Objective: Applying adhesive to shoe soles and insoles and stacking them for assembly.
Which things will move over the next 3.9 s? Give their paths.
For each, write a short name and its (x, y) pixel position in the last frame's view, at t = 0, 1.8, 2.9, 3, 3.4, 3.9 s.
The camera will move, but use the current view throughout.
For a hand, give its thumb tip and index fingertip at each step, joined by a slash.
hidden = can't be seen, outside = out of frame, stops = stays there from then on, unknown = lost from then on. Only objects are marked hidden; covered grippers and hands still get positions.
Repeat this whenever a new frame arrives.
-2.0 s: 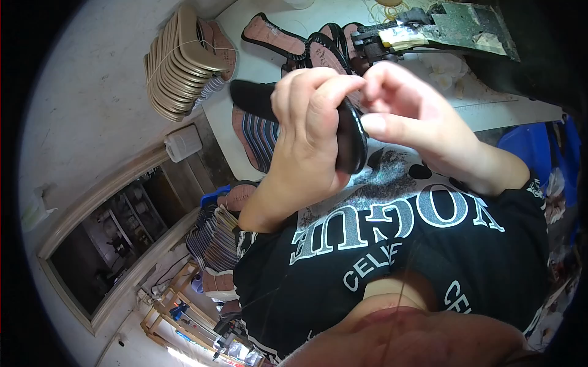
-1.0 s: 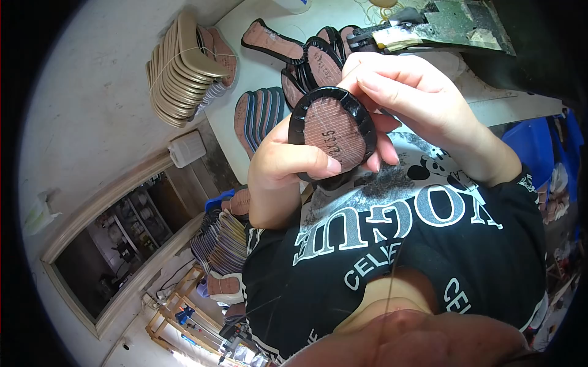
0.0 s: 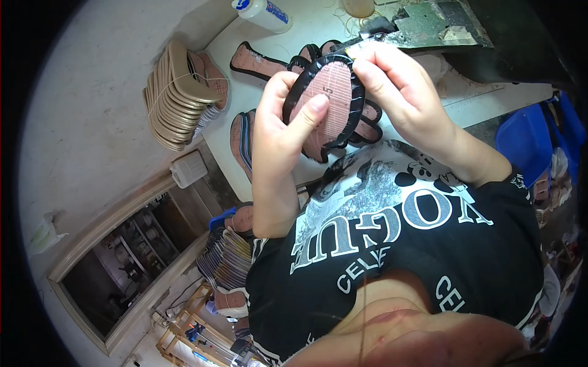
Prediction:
pink insole with black edging: (325, 108) (294, 123) hidden hidden hidden hidden
pink insole with black edging: (240, 145) (247, 140) (320, 116) (333, 117) (350, 122) (363, 108)
left hand: (323, 95)/(314, 84) (247, 141)/(246, 142) (285, 85)/(291, 68) (296, 78)/(304, 61) (321, 74)/(323, 49) (325, 67)/(334, 51)
right hand: (353, 85)/(358, 79) (330, 155)/(324, 133) (352, 120)/(341, 121) (368, 96)/(351, 116) (369, 116)/(349, 128) (384, 79)/(359, 104)

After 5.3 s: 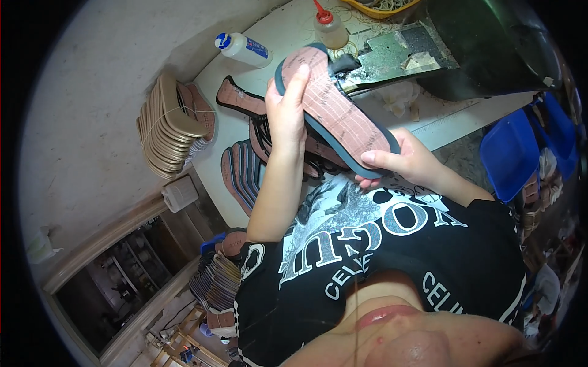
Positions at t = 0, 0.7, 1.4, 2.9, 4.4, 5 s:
pink insole with black edging: (333, 110) (317, 88) (313, 96) (354, 118) (307, 90) (309, 115)
left hand: (301, 69)/(303, 59) (280, 49)/(263, 48) (322, 88)/(307, 82) (325, 68)/(306, 102) (313, 85)/(299, 72) (321, 94)/(298, 110)
right hand: (365, 158)/(358, 164) (348, 109)/(334, 129) (340, 89)/(318, 105) (366, 152)/(354, 144) (335, 96)/(320, 111) (334, 91)/(328, 111)

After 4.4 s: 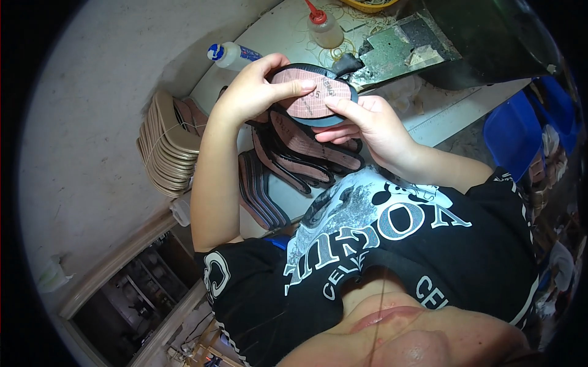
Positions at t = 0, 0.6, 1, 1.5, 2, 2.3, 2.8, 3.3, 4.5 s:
pink insole with black edging: (303, 95) (309, 121) (333, 121) (335, 107) (293, 146) (298, 142) hidden hidden (309, 156)
pink insole with black edging: (246, 188) (246, 188) (246, 188) (246, 188) (246, 188) (240, 194) (265, 181) (323, 164) (328, 104)
left hand: (309, 89)/(294, 77) (318, 98)/(297, 116) (327, 102)/(314, 133) (320, 98)/(302, 126) (224, 155)/(232, 157) (247, 188)/(236, 194) (258, 171)/(259, 146) (283, 131)/(304, 113) (292, 68)/(294, 63)
right hand: (333, 99)/(319, 116) (331, 94)/(327, 115) (339, 128)/(333, 116) (376, 132)/(372, 139) (331, 167)/(335, 151) (334, 162)/(332, 137) (303, 178)/(291, 161) (327, 155)/(313, 150) (368, 150)/(363, 165)

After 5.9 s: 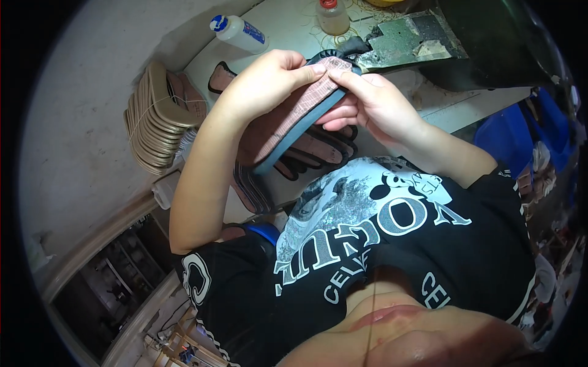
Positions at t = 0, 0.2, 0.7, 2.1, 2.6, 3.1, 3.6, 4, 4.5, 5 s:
pink insole with black edging: (292, 112) (311, 132) (355, 112) (305, 78) (307, 108) (342, 110) (339, 83) (280, 106) (267, 130) (290, 125)
left hand: (320, 72)/(305, 86) (330, 71)/(317, 95) (328, 56)/(304, 94) (312, 70)/(301, 59) (319, 80)/(301, 94) (337, 97)/(322, 116) (325, 67)/(298, 93) (237, 89)/(272, 74) (218, 130)/(238, 109) (240, 175)/(217, 185)
right hand: (338, 68)/(318, 93) (342, 76)/(329, 96) (370, 147)/(355, 139) (339, 77)/(319, 91) (342, 73)/(323, 89) (347, 115)/(337, 105) (380, 107)/(372, 117) (332, 164)/(335, 150) (315, 184)/(336, 173) (332, 167)/(353, 153)

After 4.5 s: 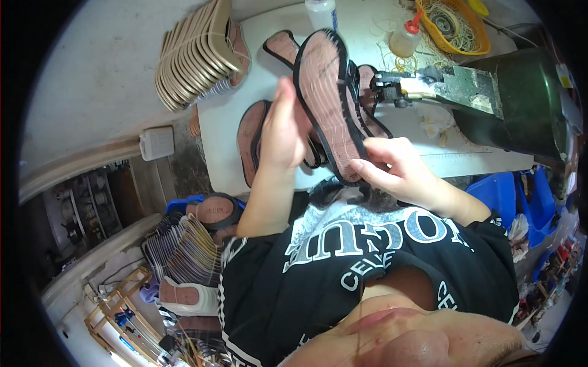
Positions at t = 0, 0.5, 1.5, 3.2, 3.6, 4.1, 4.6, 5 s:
pink insole with black edging: (331, 106) (341, 113) hidden (385, 112) stops
pink insole with black edging: (250, 139) (244, 138) (401, 123) (411, 99) (396, 77) (388, 73) (365, 91) (386, 127)
left hand: (277, 84)/(300, 76) (258, 145)/(228, 147) (387, 97)/(387, 83) (384, 48)/(377, 50) (375, 28)/(346, 21) (394, 71)/(383, 54) (391, 77)/(368, 81) (405, 88)/(383, 104)
right hand: (356, 173)/(374, 171) (365, 166)/(385, 161) (407, 133)/(389, 126) (425, 153)/(411, 163) (420, 110)/(398, 127) (416, 89)/(389, 99) (418, 81)/(390, 92) (411, 91)/(393, 102)

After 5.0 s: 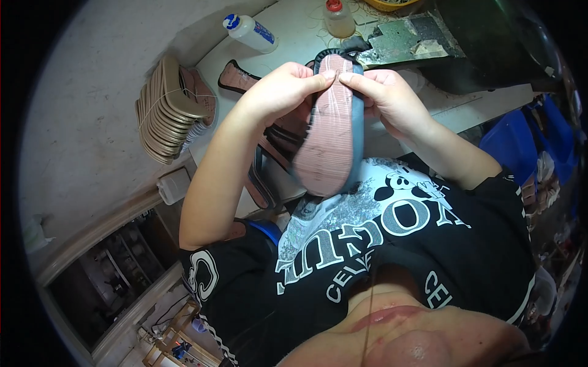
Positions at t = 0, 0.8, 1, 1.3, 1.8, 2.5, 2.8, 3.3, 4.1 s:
pink insole with black edging: (331, 124) (334, 81) (330, 81) (328, 77) (319, 65) (309, 81) (312, 106) (324, 111) (346, 94)
left hand: (339, 74)/(327, 99) (328, 53)/(313, 50) (334, 64)/(320, 54) (323, 55)/(309, 56) (317, 46)/(303, 34) (319, 69)/(307, 68) (325, 82)/(310, 92) (331, 75)/(318, 94) (334, 78)/(315, 101)
right hand: (347, 75)/(337, 93) (346, 98)/(336, 100) (346, 94)/(333, 96) (341, 121)/(332, 130) (340, 81)/(325, 100) (349, 70)/(333, 88) (352, 68)/(336, 87) (347, 76)/(337, 90) (384, 127)/(373, 132)

